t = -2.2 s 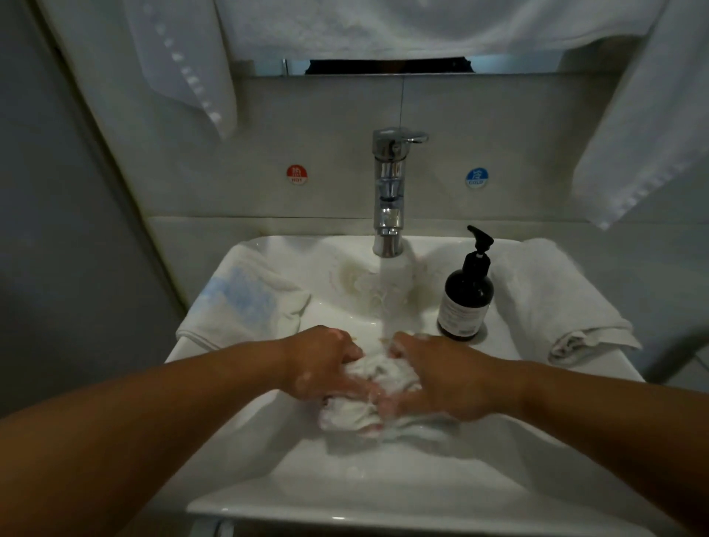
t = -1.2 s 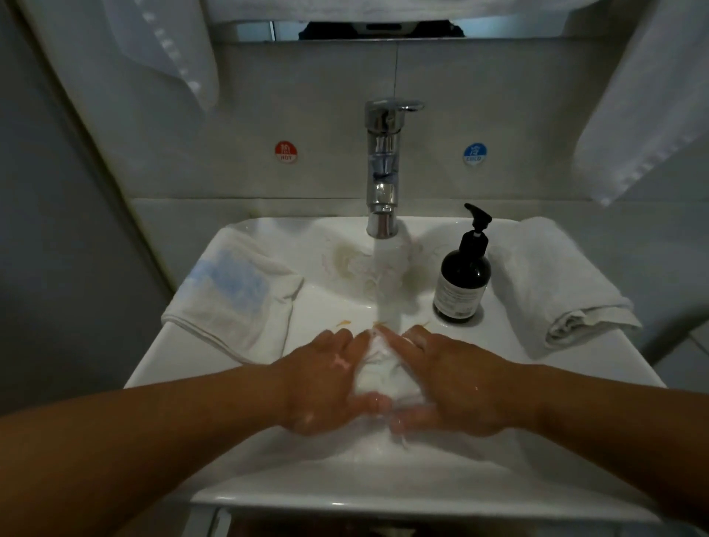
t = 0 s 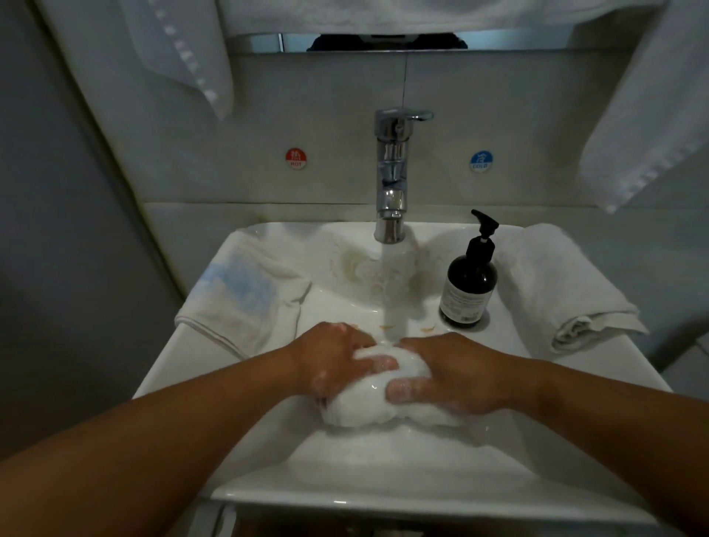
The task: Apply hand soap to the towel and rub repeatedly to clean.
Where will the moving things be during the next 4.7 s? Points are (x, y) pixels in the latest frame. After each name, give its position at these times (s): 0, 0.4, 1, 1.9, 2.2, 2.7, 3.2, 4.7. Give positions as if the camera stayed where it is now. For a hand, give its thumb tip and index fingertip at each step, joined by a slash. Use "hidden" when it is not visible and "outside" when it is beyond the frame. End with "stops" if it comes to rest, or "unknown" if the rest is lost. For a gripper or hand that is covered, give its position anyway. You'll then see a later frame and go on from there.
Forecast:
wet white towel: (377, 393) (385, 386) (384, 372) (386, 370) (386, 374) (383, 365) (390, 371) (388, 384)
left hand: (392, 359)/(379, 362) (401, 373)/(380, 347) (403, 373)/(388, 332) (385, 373)/(379, 342) (388, 344)/(367, 340) (364, 355)/(367, 345) (388, 369)/(382, 331) (403, 401)/(382, 343)
right hand: (384, 393)/(377, 363) (386, 410)/(373, 332) (383, 421)/(376, 318) (390, 392)/(387, 337) (387, 374)/(389, 324) (386, 381)/(397, 357) (390, 416)/(382, 323) (390, 438)/(374, 335)

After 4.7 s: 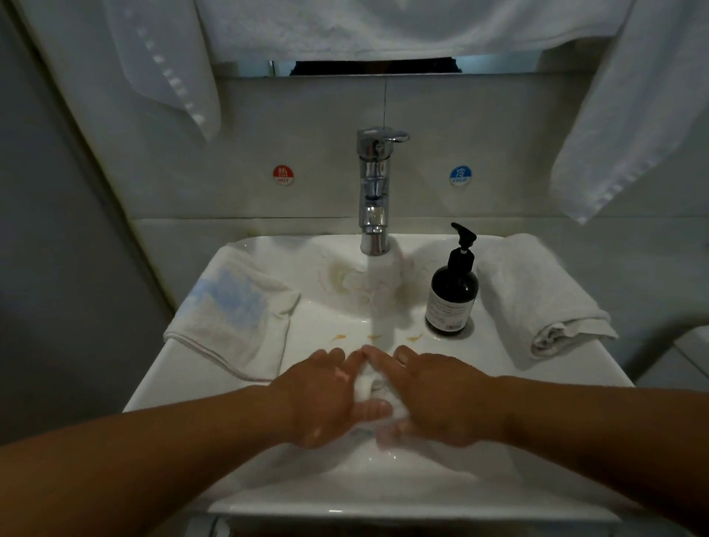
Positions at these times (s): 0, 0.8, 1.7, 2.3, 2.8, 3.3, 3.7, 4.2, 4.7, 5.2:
wet white towel: (374, 393) (375, 397) (374, 399) (373, 403) (369, 396) (376, 399) (375, 399) (359, 396) (371, 382) (373, 353)
left hand: (389, 410)/(370, 353) (377, 416)/(368, 354) (386, 383)/(366, 362) (388, 430)/(360, 365) (366, 373)/(366, 354) (383, 383)/(370, 376) (373, 418)/(380, 379) (368, 367)/(355, 365) (354, 380)/(353, 361) (347, 365)/(363, 323)
right hand: (377, 446)/(361, 345) (377, 443)/(372, 355) (381, 416)/(376, 355) (379, 455)/(362, 353) (381, 425)/(378, 348) (381, 410)/(384, 386) (378, 461)/(368, 354) (370, 416)/(368, 350) (376, 404)/(389, 358) (415, 368)/(390, 323)

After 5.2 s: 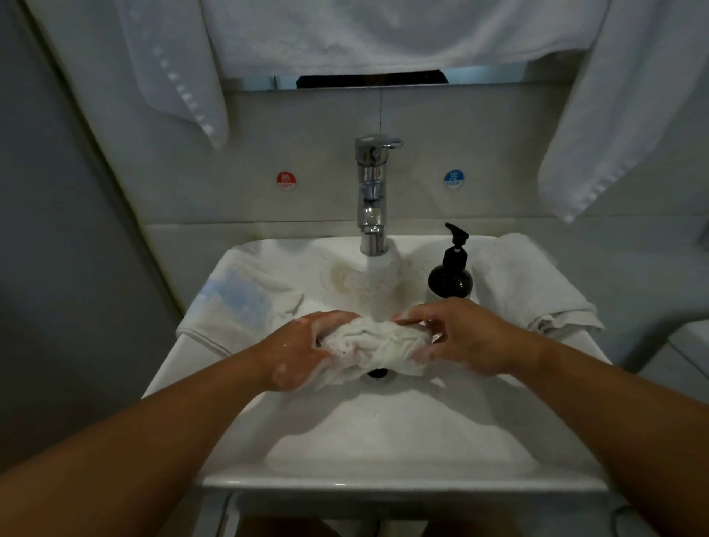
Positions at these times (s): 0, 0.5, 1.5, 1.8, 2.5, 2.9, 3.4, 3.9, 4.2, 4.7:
wet white towel: (373, 347) (369, 341) (370, 312) (371, 365) (381, 384) (374, 416) (375, 415) (378, 397) (374, 381) (377, 385)
left hand: (348, 357)/(363, 319) (332, 316)/(349, 315) (334, 237)/(340, 249) (347, 310)/(349, 311) (359, 340)/(352, 340) (373, 402)/(351, 388) (371, 406)/(368, 371) (386, 428)/(377, 341) (369, 388)/(360, 360) (376, 407)/(364, 352)
right hand: (413, 361)/(389, 319) (422, 345)/(401, 311) (395, 280)/(398, 263) (390, 323)/(398, 300) (394, 339)/(393, 332) (387, 433)/(398, 385) (381, 441)/(378, 367) (382, 447)/(372, 339) (372, 395)/(374, 352) (380, 426)/(368, 343)

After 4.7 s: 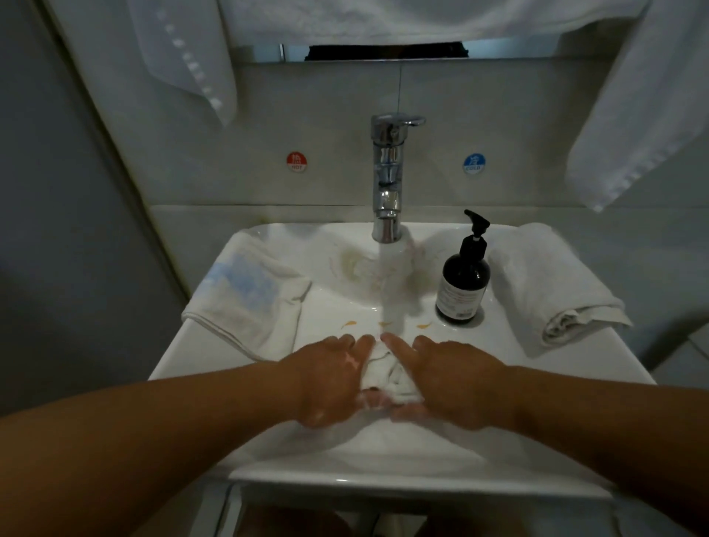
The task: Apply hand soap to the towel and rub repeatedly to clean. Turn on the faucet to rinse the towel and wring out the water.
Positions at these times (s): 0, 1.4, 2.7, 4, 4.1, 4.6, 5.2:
wet white towel: (387, 376) (391, 383) (388, 352) (393, 361) (394, 361) (389, 386) (353, 310)
left hand: (386, 399)/(374, 342) (404, 399)/(384, 340) (354, 361)/(364, 322) (376, 357)/(374, 336) (378, 358)/(375, 335) (401, 372)/(388, 357) (384, 311)/(361, 277)
right hand: (390, 419)/(378, 333) (400, 437)/(387, 335) (393, 126)/(411, 73) (383, 84)/(391, 80) (389, 76)/(402, 65) (416, 419)/(401, 366) (374, 288)/(368, 275)

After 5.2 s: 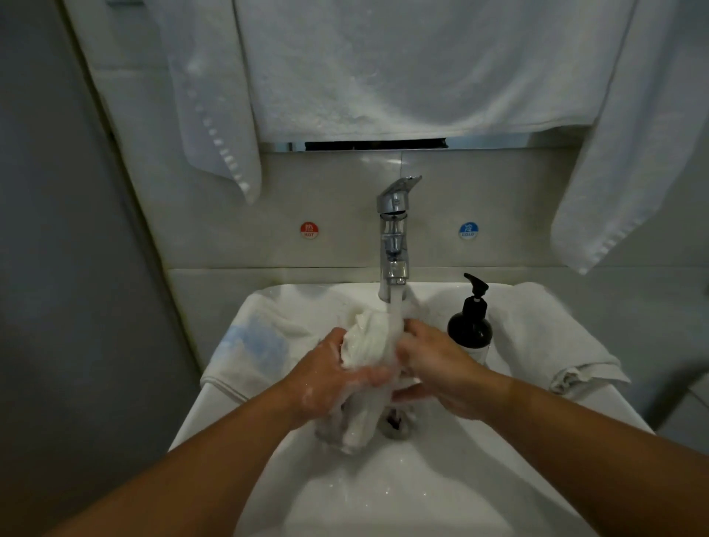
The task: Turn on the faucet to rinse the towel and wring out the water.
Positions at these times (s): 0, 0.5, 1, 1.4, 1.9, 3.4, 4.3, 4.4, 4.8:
wet white towel: (366, 371) (413, 402) (382, 386) (397, 408) (399, 381) (394, 413) (400, 392) (395, 373) (394, 386)
left hand: (398, 373)/(371, 338) (423, 378)/(414, 343) (371, 336)/(372, 331) (431, 360)/(405, 343) (350, 357)/(354, 365) (358, 329)/(354, 335) (363, 349)/(364, 333) (357, 324)/(354, 307) (366, 335)/(365, 337)
right hand: (385, 349)/(378, 335) (423, 359)/(409, 338) (414, 345)/(400, 348) (405, 344)/(410, 358) (437, 326)/(437, 330) (398, 398)/(398, 380) (412, 359)/(426, 353) (413, 336)/(428, 332) (417, 341)/(424, 337)

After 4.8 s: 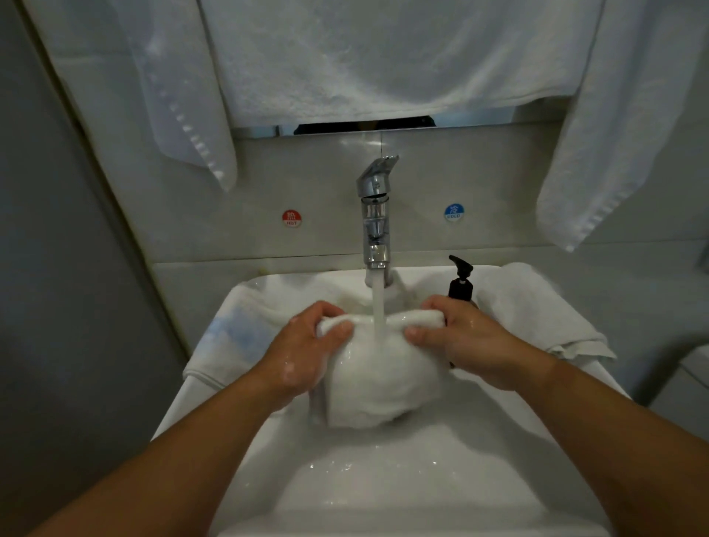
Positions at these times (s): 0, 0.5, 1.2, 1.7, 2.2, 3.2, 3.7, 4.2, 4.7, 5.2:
wet white towel: (379, 371) (384, 429) (387, 431) (385, 427) (386, 442) (384, 433) (381, 437) (381, 430) (375, 426) (378, 423)
left hand: (350, 322)/(349, 324) (371, 478)/(384, 387) (404, 449)/(387, 378) (394, 425)/(368, 400) (408, 473)/(401, 400) (400, 447)/(396, 398) (402, 414)/(357, 426) (386, 411)/(372, 400) (383, 390)/(370, 374) (393, 407)/(362, 405)
right hand: (401, 326)/(409, 321) (408, 481)/(382, 382) (395, 493)/(374, 378) (394, 449)/(386, 391) (395, 503)/(367, 387) (383, 498)/(364, 384) (374, 453)/(387, 430) (376, 457)/(382, 396) (377, 431)/(377, 368) (379, 449)/(390, 403)

